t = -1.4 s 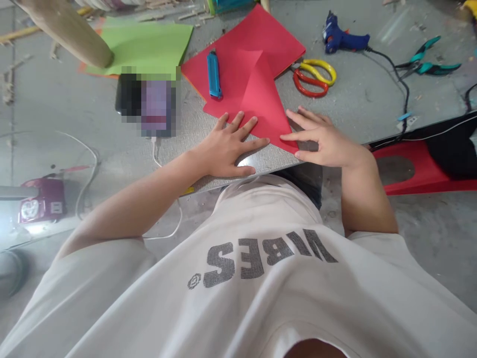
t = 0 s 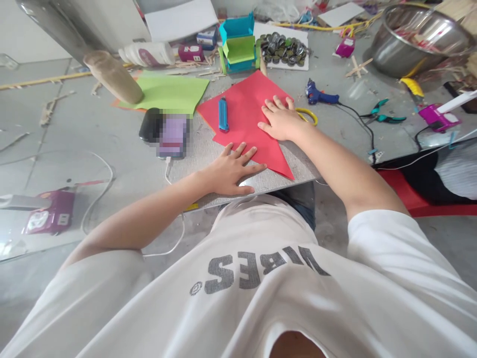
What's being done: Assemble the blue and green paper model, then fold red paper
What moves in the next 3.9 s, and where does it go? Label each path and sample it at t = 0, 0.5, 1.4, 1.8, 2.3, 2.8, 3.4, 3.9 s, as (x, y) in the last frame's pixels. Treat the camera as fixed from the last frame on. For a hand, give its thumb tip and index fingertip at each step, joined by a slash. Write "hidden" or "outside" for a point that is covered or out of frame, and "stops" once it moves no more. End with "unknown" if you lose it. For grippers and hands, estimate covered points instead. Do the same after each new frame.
folded red paper sheet: (261, 144) (261, 162) (263, 165) (261, 165) (260, 167) (259, 167) (260, 150) (250, 139)
left hand: (252, 189)/(263, 166) (263, 175)/(256, 159) (263, 152)/(267, 130) (262, 153)/(270, 130) (266, 150)/(265, 130) (261, 152)/(263, 129) (267, 153)/(273, 139) (269, 163)/(277, 150)
right hand: (255, 124)/(257, 108) (252, 142)/(248, 122) (276, 162)/(267, 158) (291, 184)/(276, 180) (287, 186)/(276, 185) (289, 192)/(291, 192) (307, 163)/(300, 169) (289, 171)/(278, 171)

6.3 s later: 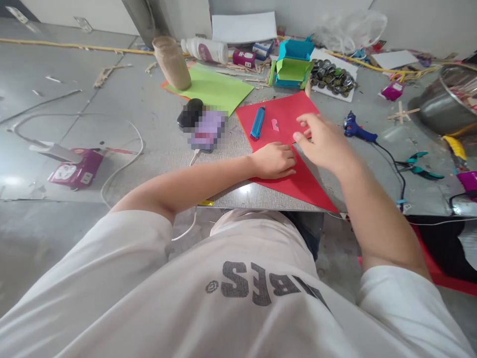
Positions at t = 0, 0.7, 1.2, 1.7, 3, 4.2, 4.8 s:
folded red paper sheet: (297, 181) (297, 173) (315, 132) (312, 141) (270, 147) (288, 132) (285, 151)
left hand: (292, 169)/(288, 168) (295, 169)/(281, 169) (203, 139)/(186, 147) (274, 194)/(277, 162) (261, 144)/(247, 149) (253, 141)/(250, 139) (222, 153)/(216, 158)
right hand: (283, 144)/(286, 126) (286, 144)/(299, 137) (300, 133)/(309, 129) (294, 129)/(298, 134) (286, 129)/(294, 136) unknown

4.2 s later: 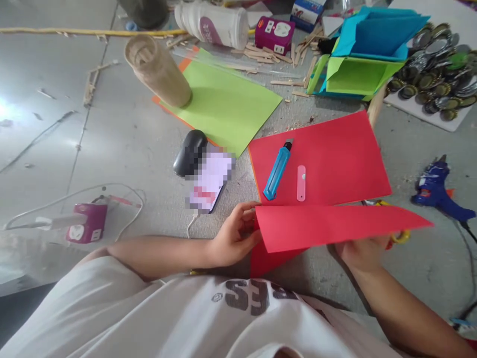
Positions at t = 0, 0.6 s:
left hand: (263, 232)/(262, 210) (226, 221)/(221, 217)

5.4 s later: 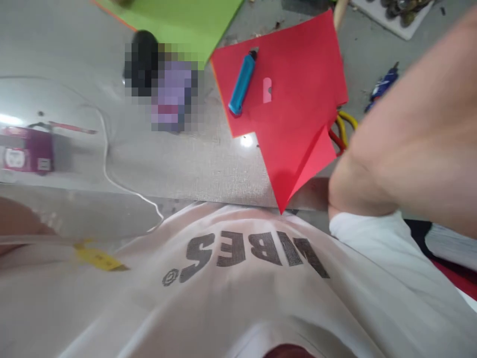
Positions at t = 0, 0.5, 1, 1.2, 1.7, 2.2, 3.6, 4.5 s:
folded red paper sheet: (294, 149) (294, 149) (294, 149) (302, 149) (304, 149) (323, 108) (281, 108) (284, 108)

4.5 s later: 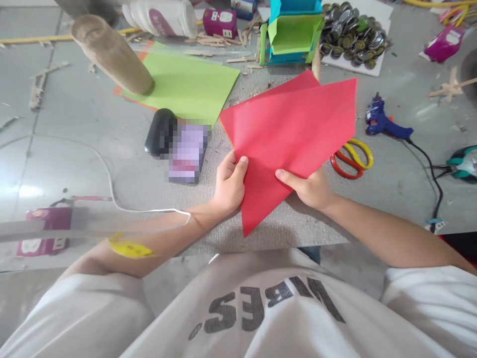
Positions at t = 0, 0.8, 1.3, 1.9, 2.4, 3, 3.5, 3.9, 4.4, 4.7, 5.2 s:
folded red paper sheet: (283, 139) (315, 132) (341, 126) (325, 143) (325, 127) (291, 157) (283, 152) (274, 139) (271, 139) (272, 143) (272, 181)
left hand: (255, 152)/(253, 158) (268, 173)/(254, 149) (277, 178)/(262, 163) (278, 185)/(264, 161) (276, 182)/(259, 159) (268, 163)/(253, 160) (261, 161)/(248, 152) (261, 159)/(238, 143) (249, 142)/(241, 146) (252, 144)/(242, 142) (255, 153)/(245, 152)
right hand: (273, 170)/(276, 158) (289, 153)/(293, 141) (313, 149)/(311, 127) (272, 172)/(273, 173) (354, 115)/(354, 106) (313, 144)/(313, 129) (311, 152)/(313, 133) (309, 138)/(319, 133) (305, 137)/(316, 144) (313, 137)/(318, 140) (324, 125)/(328, 132)

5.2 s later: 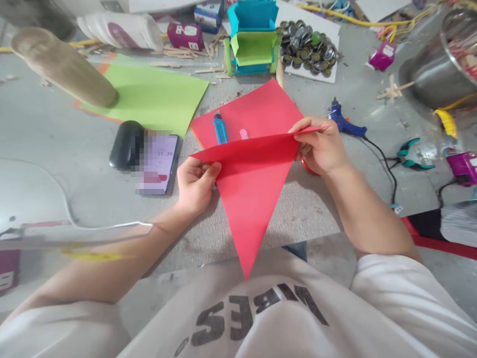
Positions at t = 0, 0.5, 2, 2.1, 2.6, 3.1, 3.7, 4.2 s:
folded red paper sheet: (253, 184) (275, 208) (247, 224) (249, 224) (263, 229) (262, 226) (258, 221) (258, 221)
left hand: (224, 160)/(216, 159) (247, 182)/(260, 180) unknown
right hand: (285, 129)/(292, 135) (272, 159)/(274, 163) (242, 184)/(248, 184) (239, 186)/(248, 187) (237, 188)/(247, 192) (238, 187)/(244, 193) (262, 172)/(248, 179) (271, 173)/(251, 176)

